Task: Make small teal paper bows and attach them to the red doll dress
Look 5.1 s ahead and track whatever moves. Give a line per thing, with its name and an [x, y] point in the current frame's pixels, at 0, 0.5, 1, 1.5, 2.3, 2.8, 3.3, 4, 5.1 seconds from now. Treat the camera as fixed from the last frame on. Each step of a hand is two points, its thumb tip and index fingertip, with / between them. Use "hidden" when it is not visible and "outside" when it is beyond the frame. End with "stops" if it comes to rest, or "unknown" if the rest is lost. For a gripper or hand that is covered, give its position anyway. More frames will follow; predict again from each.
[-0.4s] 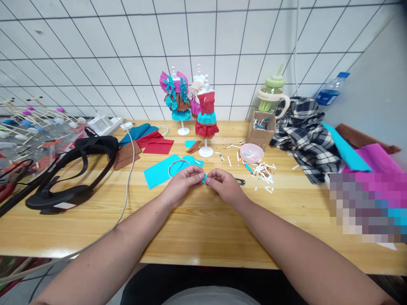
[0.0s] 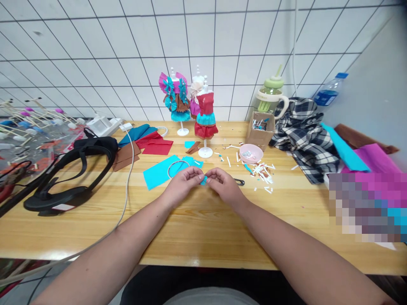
left hand: [207, 176]/[203, 177] [205, 173]/[204, 172] [209, 185]/[204, 187] [208, 184]/[206, 181] [207, 181]/[203, 183] [207, 179]/[206, 174] [208, 185]/[203, 186] [208, 188]/[207, 190] [209, 179]/[206, 182]

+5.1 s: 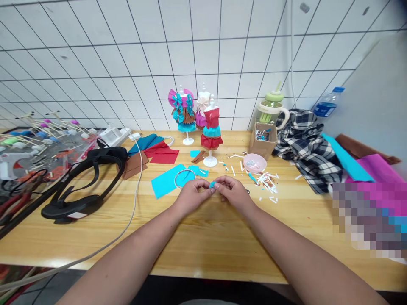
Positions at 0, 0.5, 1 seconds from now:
small teal paper bow: [212, 185] [213, 184] [222, 177]
left hand: [216, 189]/[213, 192] [218, 187]/[215, 189] [208, 181]/[211, 178]
right hand: [214, 185]/[213, 184] [217, 182]/[217, 181] [226, 175]/[227, 178]

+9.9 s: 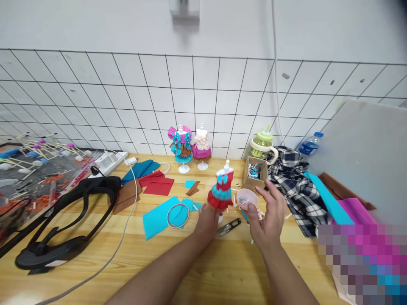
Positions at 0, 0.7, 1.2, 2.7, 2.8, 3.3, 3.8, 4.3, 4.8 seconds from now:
small teal paper bow: [222, 179] [209, 154] hidden [215, 159] stops
mini mannequin with red and teal dress: [221, 192] [212, 169] hidden [216, 173] stops
thin white tape roll: [177, 215] [177, 215] [177, 215] [177, 215] [177, 215] [177, 215] [177, 215] [178, 211] [171, 197]
white tape backing scrap: hidden hidden hidden outside outside outside outside [211, 278] [202, 240]
left hand: [219, 207]/[224, 212] [214, 184]/[216, 192] unknown
right hand: [252, 205]/[255, 190] [237, 214]/[232, 209] [233, 220]/[225, 216] [216, 232]/[213, 226] [217, 241]/[213, 233] outside [209, 234]/[204, 222] [206, 227]/[202, 228] [206, 233]/[205, 237]

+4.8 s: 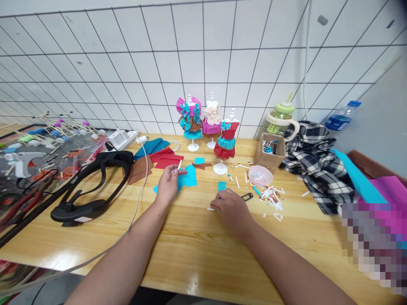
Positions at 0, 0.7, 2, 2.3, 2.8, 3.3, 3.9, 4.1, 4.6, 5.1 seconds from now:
thin white tape roll: [179, 167] [185, 171] [205, 185] [212, 190] [213, 191] [212, 191] [214, 194] [210, 191] [207, 186] [190, 179]
white tape backing scrap: [211, 209] [209, 211] [237, 183] hidden hidden hidden hidden hidden hidden hidden
left hand: [178, 168]/[179, 168] [189, 171]/[187, 165] [210, 196]/[215, 188] [210, 208]/[221, 187] [218, 205]/[226, 196] [217, 204]/[224, 199] [216, 201]/[218, 204] [212, 198]/[213, 203] [204, 187]/[205, 193] [203, 184]/[206, 186]
right hand: [215, 203]/[213, 207] [214, 213]/[214, 214] [244, 185]/[237, 176] [222, 198]/[219, 184] [222, 199]/[221, 195] [223, 200]/[223, 194] [226, 194]/[223, 196] [226, 195]/[224, 199] [227, 196]/[224, 200] [225, 200]/[224, 204]

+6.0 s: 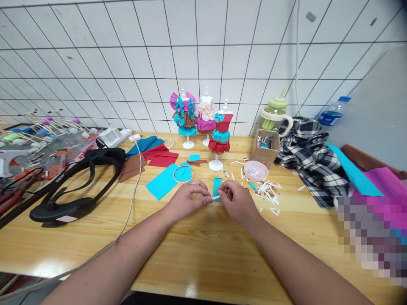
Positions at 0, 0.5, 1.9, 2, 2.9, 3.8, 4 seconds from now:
short piece of double-sided tape: [216, 197] [213, 193] [209, 195] [210, 197] [211, 189] [212, 198] [213, 200]
left hand: [214, 199]/[211, 202] [214, 195]/[217, 194] [209, 194]/[210, 197] [210, 195]/[210, 199] [206, 191]/[204, 192] [211, 201]/[210, 204] [213, 197]/[212, 201]
right hand: [221, 192]/[220, 194] [218, 194]/[215, 194] [214, 196]/[210, 194] [214, 196]/[211, 196] [247, 179]/[242, 174] [216, 198]/[213, 198] [216, 198]/[214, 200]

